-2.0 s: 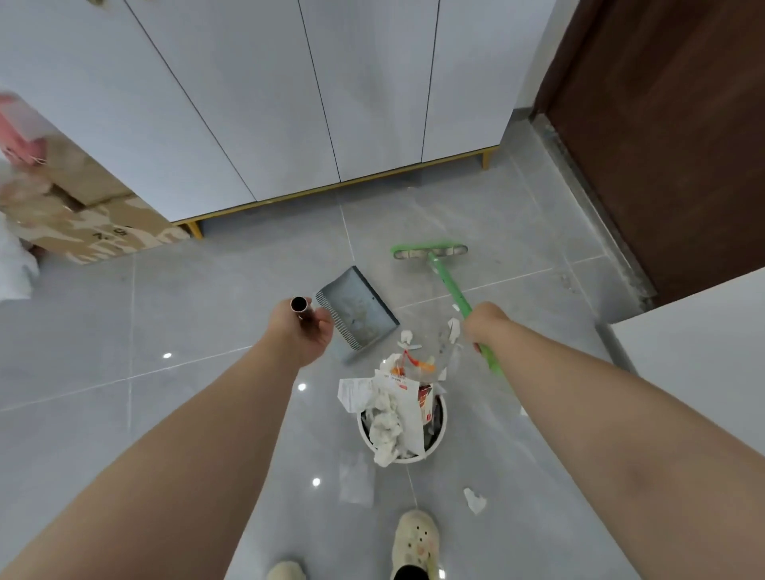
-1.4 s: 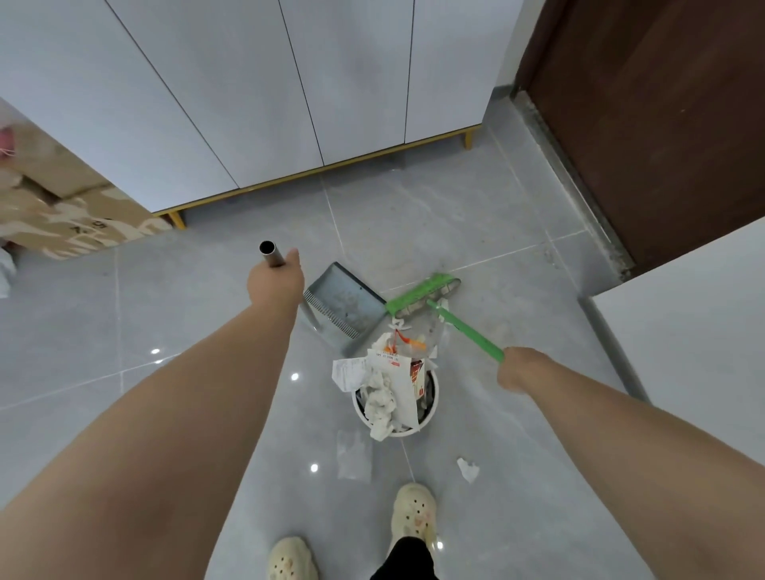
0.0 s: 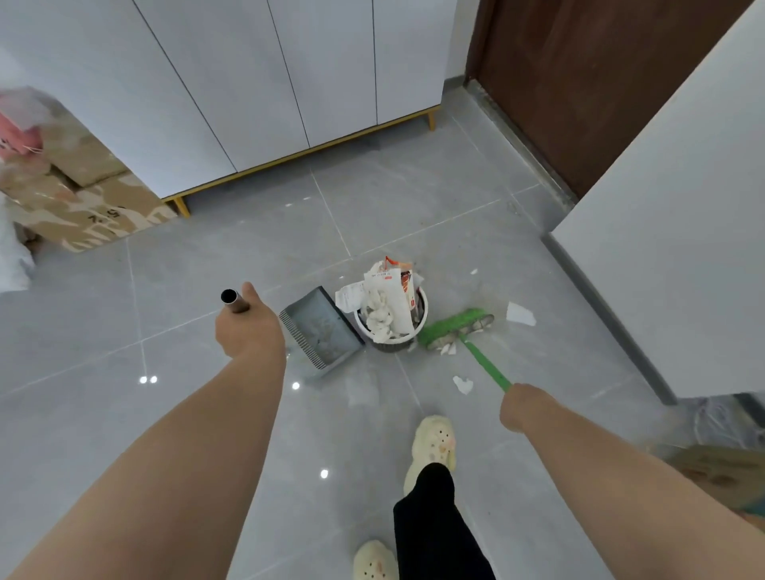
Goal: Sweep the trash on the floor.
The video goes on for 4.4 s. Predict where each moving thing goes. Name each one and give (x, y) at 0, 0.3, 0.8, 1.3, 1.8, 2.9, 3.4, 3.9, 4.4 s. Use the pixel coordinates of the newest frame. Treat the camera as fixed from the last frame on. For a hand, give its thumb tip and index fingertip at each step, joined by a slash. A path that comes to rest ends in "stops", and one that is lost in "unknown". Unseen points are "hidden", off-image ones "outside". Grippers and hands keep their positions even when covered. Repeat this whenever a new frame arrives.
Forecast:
green broom: (478, 355) (482, 420) (420, 464) (496, 467) (541, 417) (530, 375) (539, 407) (471, 541) (548, 505)
gray long-handled dustpan: (319, 331) (327, 411) (279, 526) (348, 526) (437, 477) (449, 446) (442, 462) (420, 524) (409, 560)
left hand: (242, 284)/(257, 315) (232, 342)/(250, 374) (169, 480)/(184, 505) (254, 500)/(269, 529) (372, 418)/(384, 452) (405, 381)/(415, 402) (365, 421)/(369, 441) (355, 463)/(360, 490) (333, 511)/(337, 524)
right hand: (514, 408)/(518, 404) (527, 484)/(528, 479) (491, 538)/(484, 524) (564, 521)/(554, 493) (628, 504)/(609, 461) (577, 456)/(569, 426) (560, 459)/(556, 454) outside/(496, 576) (581, 573)/(571, 550)

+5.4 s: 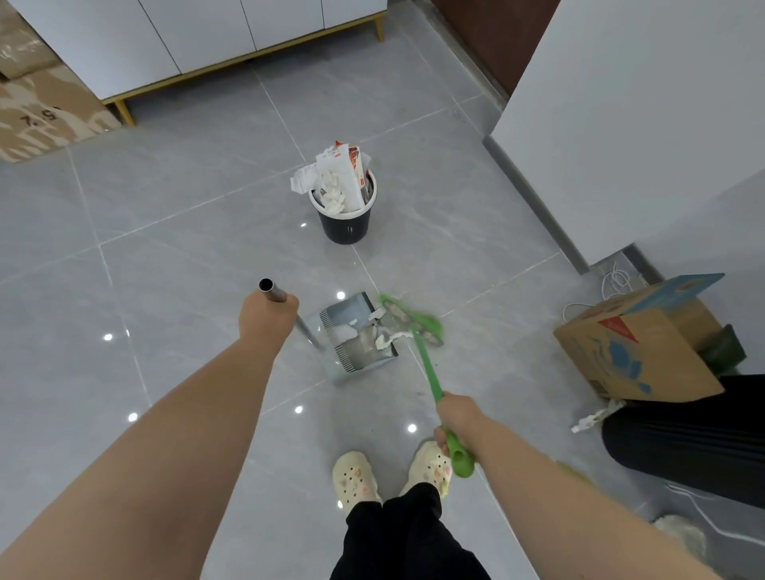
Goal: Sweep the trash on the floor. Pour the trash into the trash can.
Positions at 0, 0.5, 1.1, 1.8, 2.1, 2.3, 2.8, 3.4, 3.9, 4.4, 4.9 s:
green broom: (427, 362) (390, 327) (380, 346) (370, 305) (357, 344) (369, 330) (376, 333) (341, 345) (369, 328) (394, 246) (459, 124)
gray long-handled dustpan: (353, 335) (339, 350) (314, 357) (282, 363) (280, 365) (280, 366) (288, 367) (290, 372) (279, 353) (224, 270) (270, 34)
left hand: (284, 302)/(280, 312) (264, 315)/(263, 332) (226, 329)/(230, 355) (182, 360)/(188, 375) (185, 357)/(192, 365) (181, 357)/(183, 370) (173, 364)/(184, 365) (179, 336)/(195, 353) (165, 330)/(178, 345) (9, 189)/(20, 213) outside
right hand: (445, 404)/(435, 399) (427, 375)/(416, 346) (425, 368)/(411, 368) (413, 359)/(404, 331) (419, 375)/(407, 364) (415, 380)/(407, 365) (415, 382)/(404, 365) (376, 367)/(365, 364) (392, 374)/(388, 377) (414, 298)/(413, 311) (487, 179)/(486, 188)

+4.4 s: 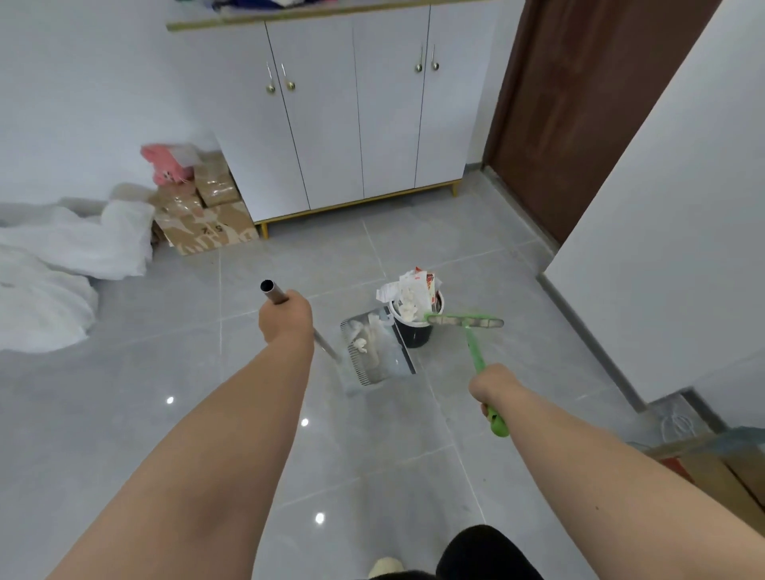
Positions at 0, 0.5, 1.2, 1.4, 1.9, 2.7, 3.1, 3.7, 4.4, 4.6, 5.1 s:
green broom: (475, 350) (519, 280) (520, 282) (523, 280) (534, 290) (541, 290) (528, 301) (526, 293) (521, 300) (519, 299) (544, 276)
gray long-handled dustpan: (374, 349) (420, 233) (436, 230) (437, 250) (452, 291) (457, 226) (462, 237) (467, 217) (466, 211) (463, 211) (471, 199)
flat white paper piece: hidden hidden (408, 271) (410, 286) (413, 316) (417, 252) (431, 287) (437, 278) (439, 285) stops
left hand: (288, 294)/(295, 306) (368, 202)/(379, 216) (441, 268)/(434, 265) (407, 288)/(419, 286) (433, 253)/(429, 267) (440, 266)/(435, 272) (435, 303)/(434, 308) (418, 296)/(417, 302) (412, 287)/(411, 292) (407, 290)/(405, 295) (419, 282)/(413, 281)
right hand: (485, 387)/(485, 395) (538, 317)/(537, 322) (538, 316)/(534, 322) (539, 316)/(536, 321) (552, 322)/(548, 327) (558, 326)/(555, 328) (544, 336)/(544, 339) (539, 330)/(538, 329) (546, 335)/(543, 335) (551, 333)/(546, 335) (564, 303)/(565, 303)

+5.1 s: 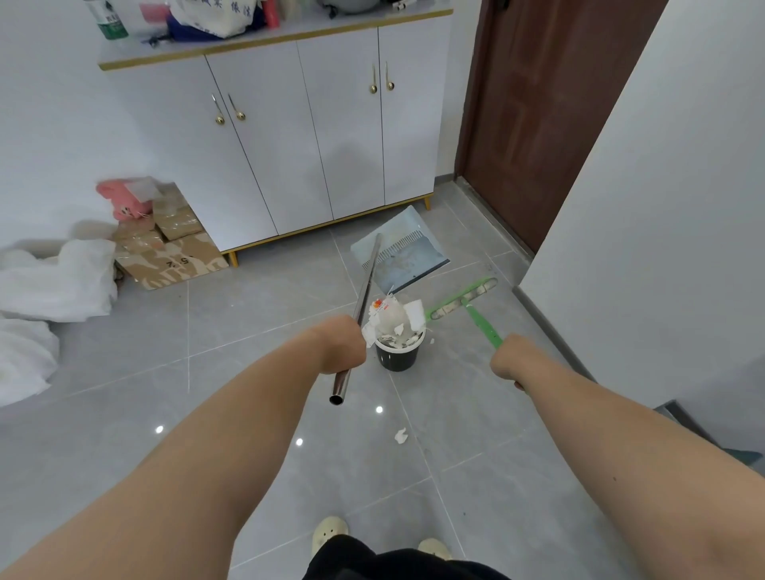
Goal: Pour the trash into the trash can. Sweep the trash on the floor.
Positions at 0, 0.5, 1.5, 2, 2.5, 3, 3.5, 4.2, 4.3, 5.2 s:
green broom: (484, 326) (456, 339) (479, 311) (471, 336) (464, 331) (436, 361) (404, 449) (354, 479) (349, 484) (376, 488)
gray long-handled dustpan: (398, 251) (392, 244) (356, 219) (303, 300) (354, 368) (347, 370) (311, 422) (304, 462) (302, 465) (309, 475)
crumpled white tissue scrap: (402, 435) (402, 435) (402, 435) (402, 435) (402, 435) (402, 435) (402, 435) (366, 465) (348, 477) hidden
left hand: (346, 346)/(342, 342) (335, 326)/(337, 327) (361, 295)/(364, 293) (314, 326)/(315, 334) (332, 357)/(328, 369) (321, 365)/(321, 369) (283, 398)/(286, 403) (276, 429)/(288, 430) (271, 433)/(280, 432) (277, 464)/(273, 459)
right hand: (504, 358)/(508, 355) (479, 367)/(480, 371) (494, 347)/(493, 353) (477, 375)/(481, 375) (472, 358)/(476, 361) (444, 393)/(448, 393) (407, 497)/(414, 492) (373, 517)/(369, 507) (373, 530)/(374, 504) (412, 535)/(405, 503)

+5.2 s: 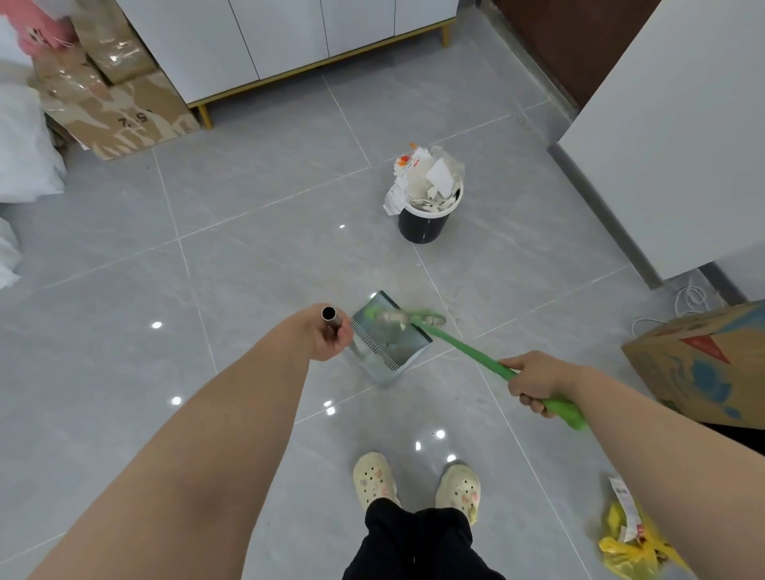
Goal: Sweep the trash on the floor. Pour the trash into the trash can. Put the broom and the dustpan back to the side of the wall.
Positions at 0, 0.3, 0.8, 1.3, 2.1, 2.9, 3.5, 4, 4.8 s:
green broom: (464, 347) (456, 352) (470, 311) (578, 244) (627, 217) (625, 206) (664, 193) outside outside
gray long-handled dustpan: (386, 337) (378, 323) (348, 277) (387, 145) (546, 58) (572, 57) (604, 19) (726, 108) outside
crumpled white tissue scrap: hidden hidden (363, 286) (355, 177) (431, 162) hidden hidden hidden hidden
left hand: (344, 329)/(342, 322) (341, 335)/(339, 330) (312, 304)/(308, 300) (333, 191)/(329, 177) (497, 182)/(501, 178) (478, 206)/(480, 192) (526, 106)/(542, 78) (677, 68)/(689, 68) outside
right hand: (521, 389)/(496, 360) (508, 405)/(490, 374) (514, 371)/(501, 341) (609, 308)/(594, 307) (659, 268)/(660, 271) (641, 250)/(648, 254) (676, 233)/(673, 234) outside outside

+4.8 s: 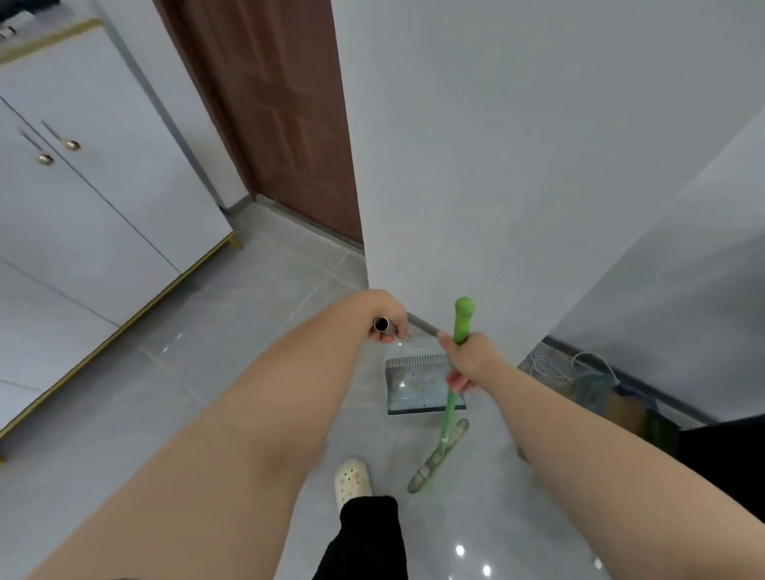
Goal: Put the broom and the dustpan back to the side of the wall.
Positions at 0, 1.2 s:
green broom: (451, 407) (444, 268)
gray long-handled dustpan: (420, 380) (419, 269)
left hand: (398, 335)/(392, 335) (423, 222)/(426, 228)
right hand: (440, 332)/(448, 358) (461, 222)/(465, 237)

